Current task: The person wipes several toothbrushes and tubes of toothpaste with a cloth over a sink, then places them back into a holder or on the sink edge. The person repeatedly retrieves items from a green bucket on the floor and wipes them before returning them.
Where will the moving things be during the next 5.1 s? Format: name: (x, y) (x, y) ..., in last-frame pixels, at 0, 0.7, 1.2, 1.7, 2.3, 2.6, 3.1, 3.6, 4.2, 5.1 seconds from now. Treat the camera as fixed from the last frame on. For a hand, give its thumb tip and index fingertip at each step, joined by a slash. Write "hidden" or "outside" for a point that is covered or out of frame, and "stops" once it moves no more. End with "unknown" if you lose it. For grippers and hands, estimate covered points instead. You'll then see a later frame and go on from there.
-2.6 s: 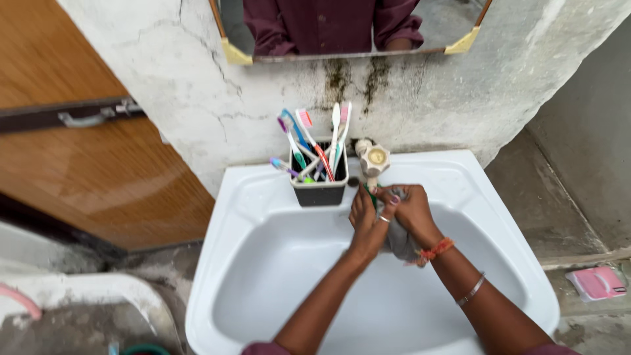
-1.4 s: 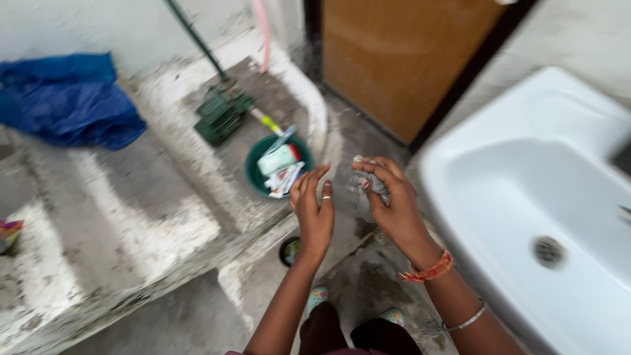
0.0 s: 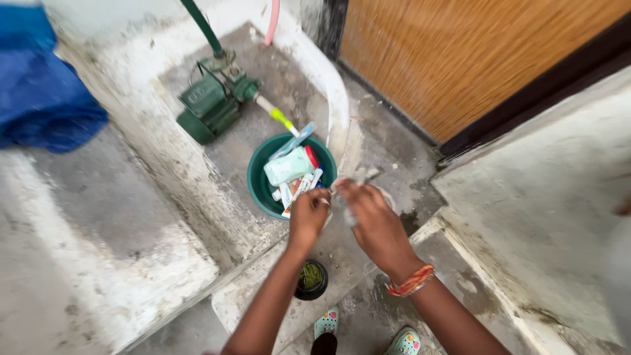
grey cloth: (363, 195) outside outside outside outside outside outside outside outside (360, 217)
U-shaped metal tongue cleaner: (333, 191) (516, 266) outside outside outside outside outside outside stops
left hand: (325, 200)/(330, 202) (608, 306)/(554, 287) outside outside outside outside outside outside outside (308, 225)/(295, 209)
right hand: (357, 220)/(343, 185) outside outside outside outside outside outside outside outside (358, 229)/(349, 197)

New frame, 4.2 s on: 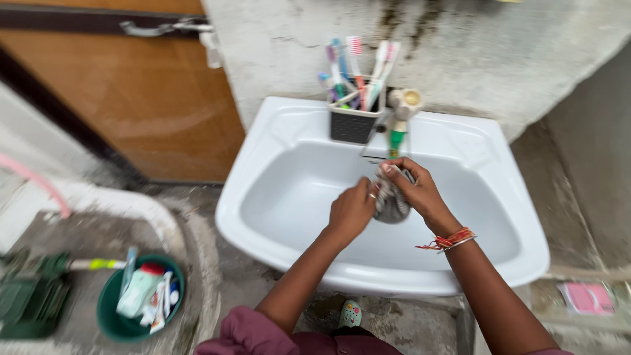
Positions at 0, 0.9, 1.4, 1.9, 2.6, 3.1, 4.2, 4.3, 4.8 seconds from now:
grey cloth: (390, 199) (108, 306) (138, 308) (141, 292) (78, 284) (126, 313) (356, 226) (385, 236) (369, 223)
white and orange Dant Kanti toothpaste tube: (156, 304) (156, 304) (155, 300) (147, 300) (162, 290) (173, 249) (312, 186) (334, 189) (334, 177)
left hand: (376, 188)/(368, 191) (107, 334)/(91, 331) (153, 322)/(144, 318) (144, 311)/(124, 313) (119, 320)/(124, 289) (78, 298)/(119, 244) (307, 196)/(287, 167) (329, 188)/(299, 152) (316, 187)/(346, 160)
right hand: (388, 168)/(383, 169) (115, 314)/(87, 301) (147, 311)/(125, 304) (142, 298)/(131, 286) (96, 291)/(69, 270) (149, 327)/(122, 300) (347, 257)/(349, 227) (367, 243)/(360, 217) (373, 242)/(380, 201)

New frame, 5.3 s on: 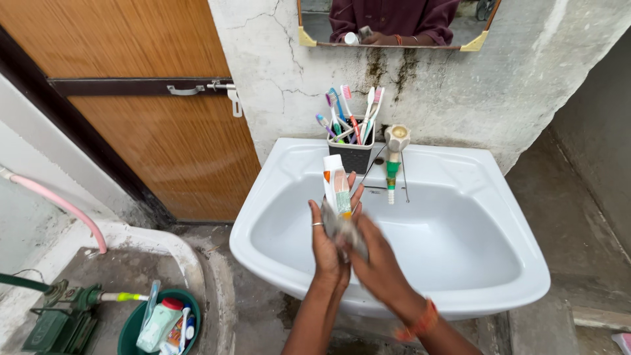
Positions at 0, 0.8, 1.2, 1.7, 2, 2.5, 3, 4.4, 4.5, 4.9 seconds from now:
grey cloth: (343, 233) (465, 190) (462, 208) (473, 167) (474, 172) (479, 163) (454, 137) (447, 157) (448, 157) (467, 153)
white and orange Dant Kanti toothpaste tube: (337, 189) (448, 188) (453, 173) (445, 182) (423, 181) (460, 151) (432, 127) (427, 131) (427, 130) (437, 130)
left hand: (318, 199)/(347, 176) (425, 211)/(447, 178) (452, 180)/(471, 148) (438, 193)/(441, 183) (430, 186)/(431, 185) (426, 158)/(431, 159) (433, 168)/(408, 152) (435, 176)/(408, 162) (437, 175)/(409, 161) (439, 174)/(422, 152)
right hand: (343, 238)/(347, 224) (461, 155)/(449, 164) (455, 190)/(451, 181) (476, 187)/(469, 158) (465, 186)/(475, 171) (477, 169)/(483, 147) (442, 122)/(442, 122) (432, 155)/(436, 147) (435, 153)/(441, 144) (456, 137)/(465, 137)

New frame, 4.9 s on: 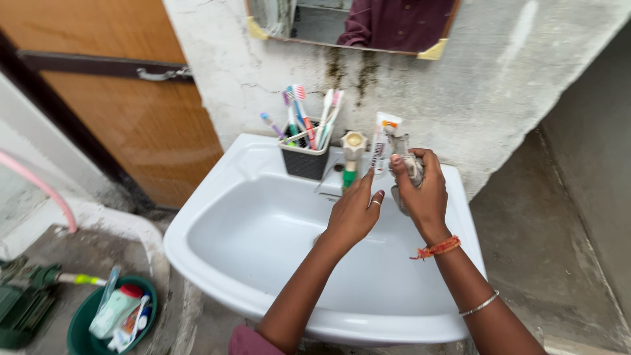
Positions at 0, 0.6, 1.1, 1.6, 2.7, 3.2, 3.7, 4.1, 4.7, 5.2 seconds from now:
grey cloth: (407, 176) (132, 246) (87, 311) (131, 314) (95, 327) (219, 318) (329, 331) (392, 281) (347, 241) (364, 249)
white toothpaste tube with blue cap: (139, 316) (139, 316) (139, 316) (143, 311) (93, 309) (201, 286) (309, 289) (322, 268) (334, 244) (319, 241)
left hand: (381, 194)/(369, 169) (148, 253)/(130, 239) (93, 337)/(82, 316) (140, 327)/(136, 324) (67, 348)/(91, 332) (186, 309)/(194, 298) (308, 309)/(303, 298) (318, 261)/(333, 245) (320, 238)/(341, 224) (275, 211)/(331, 208)
right hand: (395, 158)/(409, 158) (141, 258)/(135, 236) (95, 317)/(91, 303) (132, 318)/(131, 308) (74, 312)/(86, 297) (201, 290)/(208, 283) (311, 296)/(310, 288) (404, 260)/(398, 238) (337, 224)/(346, 223) (341, 232)/(348, 223)

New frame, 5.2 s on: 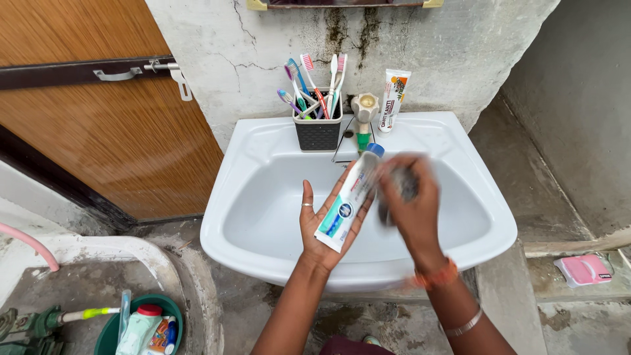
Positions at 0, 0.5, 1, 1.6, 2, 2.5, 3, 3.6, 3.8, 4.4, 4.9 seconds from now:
grey cloth: (396, 192) (361, 154) (342, 155) (363, 108) (367, 130) (316, 225) (326, 174) (382, 162) (365, 167) (378, 187) (398, 171)
white toothpaste tube with blue cap: (350, 197) (346, 191) (341, 144) (343, 170) (338, 177) (333, 171) (344, 173) (357, 193) (342, 216) (366, 201) (378, 193)
left hand: (303, 179)/(356, 164) (289, 177)/(349, 161) (323, 167)/(326, 132) (346, 189)/(339, 152) (327, 187)/(329, 158) (267, 186)/(319, 157) (323, 186)/(332, 168) (331, 202)/(350, 176) (334, 183)/(377, 188) (379, 209)/(361, 178) (376, 207)/(371, 187)
right hand: (373, 183)/(376, 174) (355, 164)/(362, 158) (334, 157)/(341, 151) (362, 116)/(365, 114) (355, 132)/(362, 129) (318, 235)/(314, 228) (338, 200)/(323, 170) (388, 121)/(374, 134) (369, 137)/(363, 148) (393, 132)/(382, 165) (441, 127)/(414, 155)

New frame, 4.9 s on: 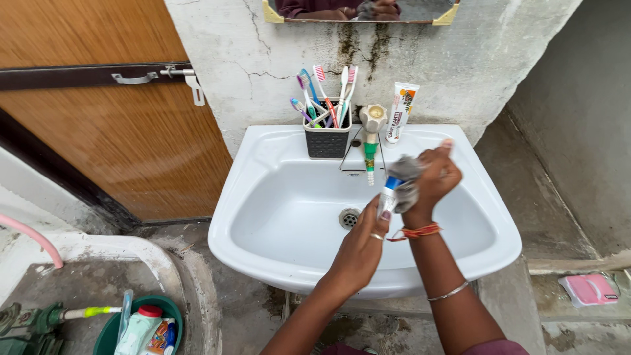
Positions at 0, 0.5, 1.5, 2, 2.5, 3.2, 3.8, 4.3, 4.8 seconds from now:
grey cloth: (406, 181) (359, 187) (334, 210) (338, 218) (335, 155) (316, 181) (357, 162) (472, 193) (469, 99)
white toothpaste tube with blue cap: (386, 202) (350, 226) (313, 210) (317, 191) (334, 207) (320, 196) (365, 169) (415, 177) (440, 110)
left hand: (385, 215)/(380, 196) (327, 183)/(354, 187) (288, 185)/(311, 168) (299, 178)/(321, 162) (306, 174)/(329, 163) (287, 165)/(314, 146) (359, 171)/(373, 150) (391, 162)/(414, 157) (409, 142)/(407, 146)
right hand: (450, 140)/(423, 166) (359, 207)/(358, 179) (333, 216)/(323, 203) (321, 187)/(318, 178) (333, 162)/(335, 140) (331, 203)/(320, 169) (375, 196)/(363, 164) (466, 206)/(463, 175) (459, 87)/(460, 82)

